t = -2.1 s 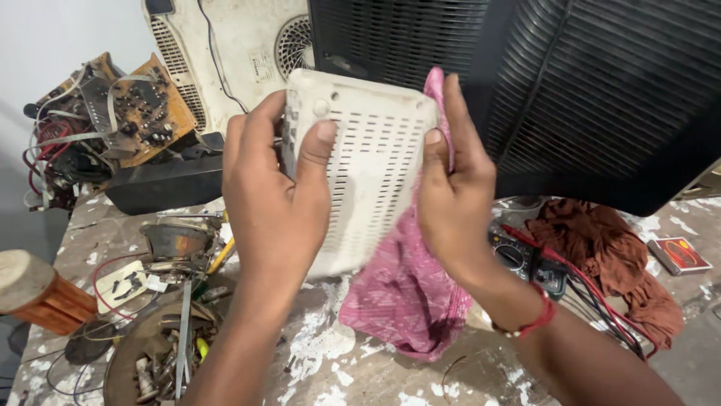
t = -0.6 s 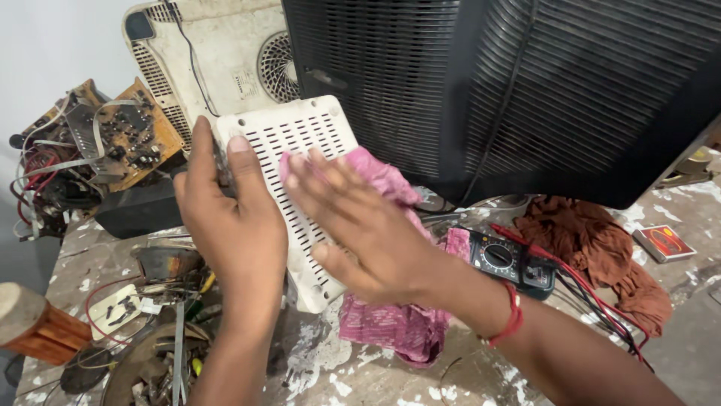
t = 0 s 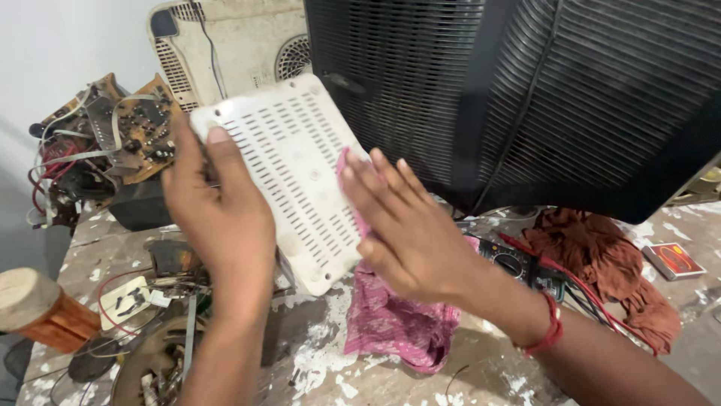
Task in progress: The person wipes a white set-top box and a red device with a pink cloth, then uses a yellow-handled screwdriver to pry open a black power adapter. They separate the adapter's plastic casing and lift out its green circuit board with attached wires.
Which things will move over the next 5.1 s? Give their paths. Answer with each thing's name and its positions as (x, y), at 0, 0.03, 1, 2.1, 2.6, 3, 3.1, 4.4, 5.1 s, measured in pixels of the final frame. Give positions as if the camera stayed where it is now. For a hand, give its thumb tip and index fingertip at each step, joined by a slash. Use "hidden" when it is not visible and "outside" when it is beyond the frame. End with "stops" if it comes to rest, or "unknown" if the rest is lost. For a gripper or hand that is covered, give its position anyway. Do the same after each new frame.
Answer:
white set-top box: (291, 180) (294, 183) (289, 181) (321, 251) (335, 266) (316, 245) (315, 242) (321, 262) (330, 280)
purple and teal toothbrush: hidden hidden (319, 289) (319, 289) (319, 289) (319, 289) (319, 289) (381, 202) (353, 260)
long green-handled screwdriver with yellow shaft: hidden hidden hidden (258, 210) (256, 221) (239, 232) stops
left hand: (220, 139)/(183, 110) (225, 138)/(189, 112) (188, 143)/(189, 142) (273, 224)/(263, 206) (247, 236)/(238, 215) (346, 298)/(326, 209) (326, 279)/(327, 213) (330, 303)/(321, 256) (343, 321)/(322, 279)
right hand: (357, 235)/(346, 163) (359, 224)/(350, 155) (326, 273)/(329, 203) (366, 259)/(363, 219) (389, 275)/(361, 235) (377, 242)/(354, 201) (374, 240)/(357, 195) (392, 220)/(390, 205) (372, 262)/(373, 251)

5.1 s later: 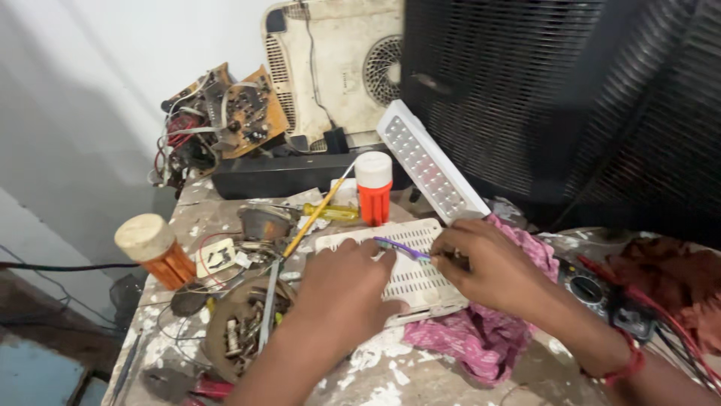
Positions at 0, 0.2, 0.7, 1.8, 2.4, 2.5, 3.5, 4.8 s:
purple and teal toothbrush: (419, 255) (417, 253) hidden (383, 245) stops
long green-handled screwdriver with yellow shaft: (315, 217) (315, 217) (314, 222) (311, 202) (308, 180) (312, 179) (353, 126) (330, 133)
small round metal speaker: (265, 228) (269, 229) (279, 231) (267, 228) (267, 226) (268, 225) (271, 228) (274, 241)
left hand: (398, 313)/(382, 269) (306, 253)/(297, 240) (253, 234)/(264, 217) (272, 249)/(273, 239) (271, 243)/(275, 233) (270, 244)/(274, 235) (292, 241)/(278, 224) (269, 202)/(256, 182)
right hand: (434, 261)/(436, 252) (438, 256)/(439, 241) (340, 228)/(352, 188) (316, 186)/(326, 169) (312, 171)/(323, 165) (315, 171)/(324, 164) (363, 94)/(366, 85) (365, 108)/(362, 108)

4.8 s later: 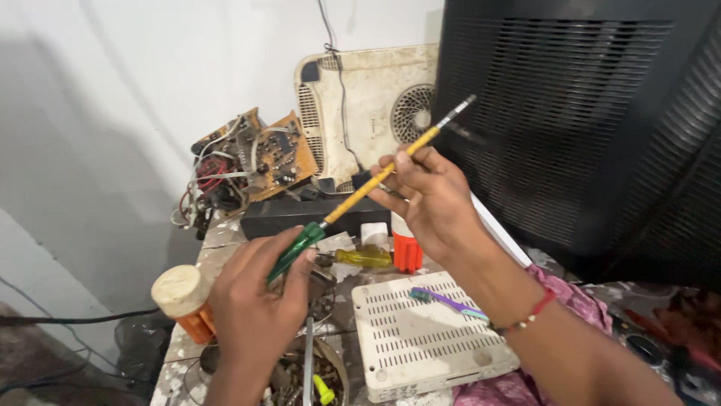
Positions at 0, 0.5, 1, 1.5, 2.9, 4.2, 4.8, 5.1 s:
long green-handled screwdriver with yellow shaft: (372, 184) (374, 202) (319, 196) (314, 224) (303, 234) stops
small round metal speaker: (315, 295) (315, 295) (315, 295) (315, 295) (299, 264) (290, 274) (293, 272) (297, 270)
bright orange bottle with white cap: (407, 242) (407, 242) (407, 242) (407, 242) (407, 242) (392, 240) (404, 238) (418, 237)
left hand: (306, 251)/(294, 231) (303, 260)/(297, 250) (225, 250)/(208, 228) (220, 252)/(194, 228) (290, 270)/(269, 246) (301, 285)/(276, 252) (298, 277)/(281, 248) (307, 276)/(293, 246)
right hand: (399, 156)/(396, 156) (400, 179)/(403, 173) (336, 184)/(340, 177) (338, 205)/(334, 210) (318, 256)/(320, 243) (422, 210)/(413, 209) (402, 236)/(405, 197) (414, 237)/(426, 195)

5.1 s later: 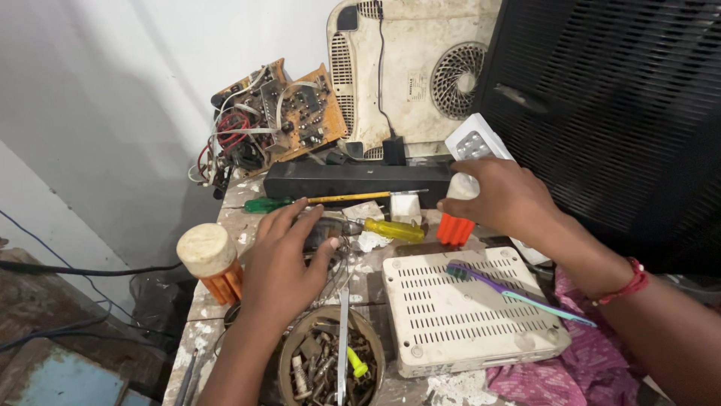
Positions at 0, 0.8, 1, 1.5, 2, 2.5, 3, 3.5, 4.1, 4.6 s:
black power adapter with cut cord: hidden hidden hidden hidden (355, 148) (403, 210) (435, 241) (433, 240) (428, 234) (421, 238)
left hand: (330, 243)/(317, 211) (324, 233)/(309, 200) (327, 235)/(308, 203) (320, 234)/(291, 201) (308, 229)/(282, 194) (344, 247)/(330, 209) (409, 253)/(395, 242) (410, 245)/(409, 235) (389, 232)/(397, 249) (388, 236)/(395, 232)
right hand: (444, 210)/(460, 167) (345, 160)/(353, 152) (338, 167)/(345, 159) (345, 166)/(352, 160) (364, 149)/(370, 144) (426, 203)/(419, 206) (458, 229)/(439, 238) (446, 262)/(429, 251) (435, 248)/(437, 262) (447, 239)/(441, 228)

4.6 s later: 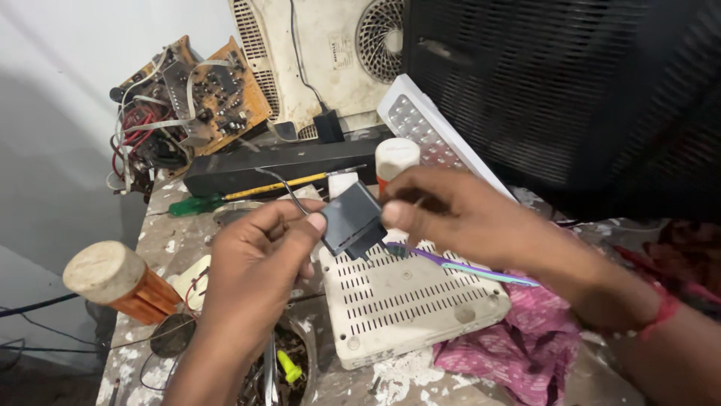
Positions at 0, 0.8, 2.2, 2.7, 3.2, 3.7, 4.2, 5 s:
purple and teal toothbrush: (456, 265) (437, 259) (474, 272) (483, 279) (493, 287) (506, 296) stops
black power adapter with cut cord: (353, 220) (396, 255) (400, 268) stops
yellow-handled screwdriver: (320, 212) (320, 212) (320, 212) (319, 210) (324, 204) (374, 204) (381, 220) (349, 195)
left hand: (319, 223)/(330, 216) (374, 251)/(341, 233) (208, 246)/(186, 217) (204, 251)/(193, 221) (187, 240)/(183, 215) (326, 216)/(328, 186) (344, 233)/(349, 226) (353, 205)/(354, 189)
right hand: (382, 217)/(381, 204) (461, 281)/(463, 266) (414, 240)/(409, 212) (343, 219)/(336, 199) (326, 222)/(347, 195) (408, 200)/(388, 202) (403, 246)/(384, 204) (374, 195)/(383, 205)

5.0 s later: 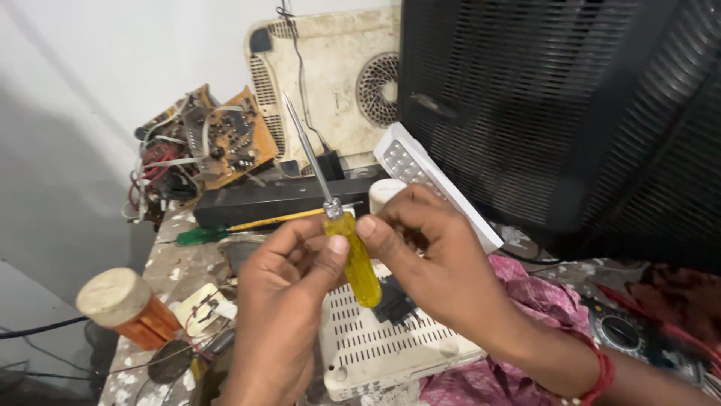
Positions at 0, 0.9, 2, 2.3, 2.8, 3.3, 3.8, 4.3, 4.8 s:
yellow-handled screwdriver: (342, 231) (324, 230) (349, 248) (348, 250) (353, 259) (347, 260) (346, 263) (346, 273) (351, 260)
left hand: (347, 241)/(348, 225) (308, 256)/(313, 222) (326, 271)/(347, 231) (319, 275)/(346, 235) (326, 271)/(350, 238) (325, 278)/(345, 238) (313, 276)/(340, 242) (328, 281)/(333, 263) (330, 273)/(340, 247)
right hand: (367, 232)/(376, 240) (348, 261)/(370, 275) (376, 270)/(378, 246) (370, 270)/(369, 255) (374, 273)/(373, 280) (375, 282)/(384, 278) (373, 265)/(378, 304) (367, 287)/(384, 286) (372, 277)/(376, 247)

